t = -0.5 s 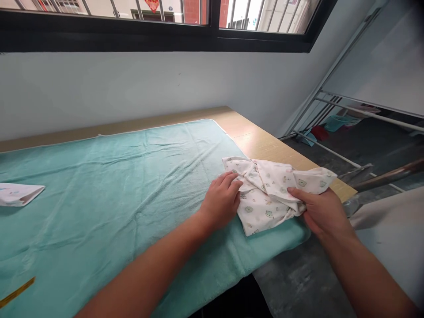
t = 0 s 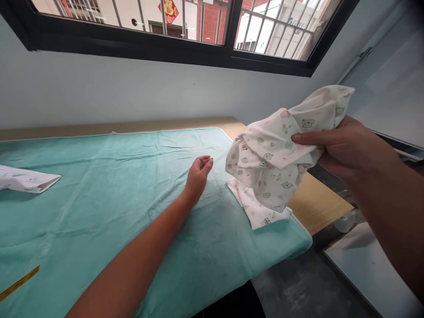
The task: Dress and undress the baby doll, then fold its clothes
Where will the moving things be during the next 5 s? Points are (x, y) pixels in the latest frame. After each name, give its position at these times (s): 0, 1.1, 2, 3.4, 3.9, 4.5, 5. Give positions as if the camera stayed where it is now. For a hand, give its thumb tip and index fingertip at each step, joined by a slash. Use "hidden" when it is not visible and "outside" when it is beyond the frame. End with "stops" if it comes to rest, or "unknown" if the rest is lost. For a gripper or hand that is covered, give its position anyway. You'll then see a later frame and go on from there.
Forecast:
white baby shirt with pale green print: (282, 148) (149, 171) (159, 170) (157, 168) (152, 170) (160, 171) (150, 173)
left hand: (211, 159)/(210, 157) (116, 157)/(108, 150) (135, 159)/(135, 154) (138, 190)/(155, 183) (156, 190)/(154, 195) (148, 159)/(154, 157) (72, 158)/(66, 149)
right hand: (291, 138)/(293, 121) (160, 147)/(157, 138) (174, 157)/(176, 152) (170, 157)/(167, 155) (170, 152)/(167, 155) (168, 164)/(165, 153) (164, 169)/(160, 157)

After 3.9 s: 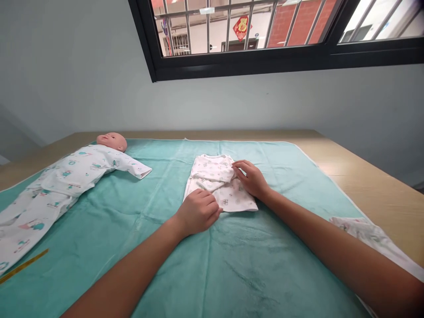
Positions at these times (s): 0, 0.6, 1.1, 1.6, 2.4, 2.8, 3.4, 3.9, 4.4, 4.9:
white baby shirt with pale green print: (217, 184) (221, 185) (212, 184) stops
left hand: (220, 208)/(216, 212) (212, 170)/(217, 169) (161, 159)/(159, 151) (199, 173)/(199, 164) (199, 173)/(199, 166) unknown
right hand: (236, 169)/(231, 170) (230, 179)/(227, 167) (225, 183)/(223, 170) (222, 188)/(215, 182) stops

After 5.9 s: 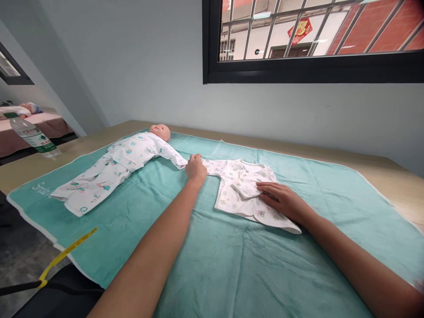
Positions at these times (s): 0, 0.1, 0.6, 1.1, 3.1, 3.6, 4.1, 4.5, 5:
white baby shirt with pale green print: (244, 192) (244, 192) (253, 196) (254, 192) hidden outside stops
left hand: (198, 165)/(200, 157) (196, 164)/(197, 154) (245, 166)/(247, 156) (234, 172)/(231, 159) outside (292, 207)/(303, 199) (101, 192)/(99, 181) (105, 188)/(100, 182) (100, 189)/(96, 188)
right hand: (262, 197)/(255, 190) (262, 196)/(255, 190) (269, 189)/(263, 186) (261, 173)/(266, 171) unknown

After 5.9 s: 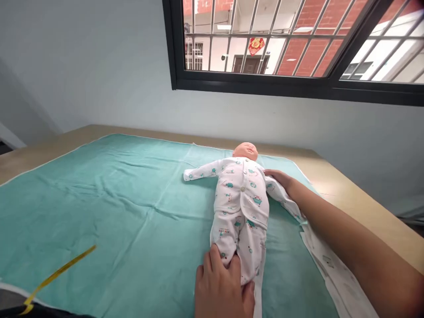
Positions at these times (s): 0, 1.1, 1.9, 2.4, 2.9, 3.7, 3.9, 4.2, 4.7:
baby doll in white and teal pajamas: (241, 205) (234, 203) (234, 207) (233, 207) (232, 206) (229, 204) (230, 203) (231, 205) (234, 204)
left hand: (250, 283)/(235, 266) (226, 162)/(230, 160) (230, 164)/(234, 161) (230, 164)/(233, 162) (231, 168)/(233, 166) (226, 163)/(233, 160) (226, 162)/(233, 159) (228, 161)/(235, 161) (236, 162)/(236, 164)
right hand: (261, 174)/(259, 179) (248, 166)/(245, 166) (251, 172)/(246, 170) (250, 171)/(246, 169) (248, 170)/(244, 168) (230, 165)/(229, 165) (232, 167)/(230, 167) (235, 165)/(233, 166) (240, 164)/(242, 169)

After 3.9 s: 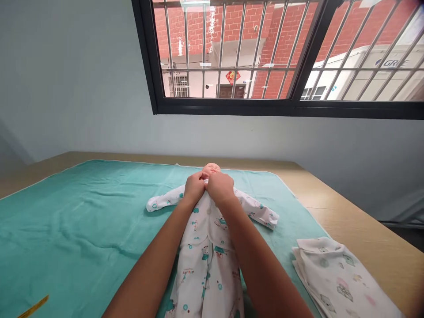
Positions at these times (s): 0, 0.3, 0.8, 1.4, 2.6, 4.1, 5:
left hand: (204, 183)/(212, 179) (206, 182)/(214, 181) (214, 182)/(215, 185) (211, 180)/(214, 185) (210, 181)/(211, 180) (206, 189)/(208, 190) (210, 197)/(212, 198)
right hand: (211, 188)/(209, 188) (215, 185)/(213, 186) (218, 185)/(221, 190) (215, 185)/(216, 189) (214, 185)/(212, 187) (218, 187)/(224, 191) (221, 199)/(223, 201)

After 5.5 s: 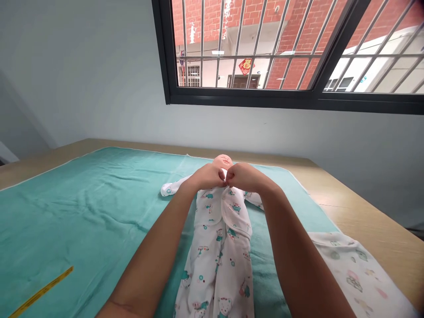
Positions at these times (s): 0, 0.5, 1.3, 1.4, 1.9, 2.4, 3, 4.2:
right hand: (231, 185)/(234, 188) (230, 186)/(232, 186) (234, 186)/(231, 185) (233, 185)/(233, 184) (230, 189)/(229, 191) (230, 188)/(224, 188) stops

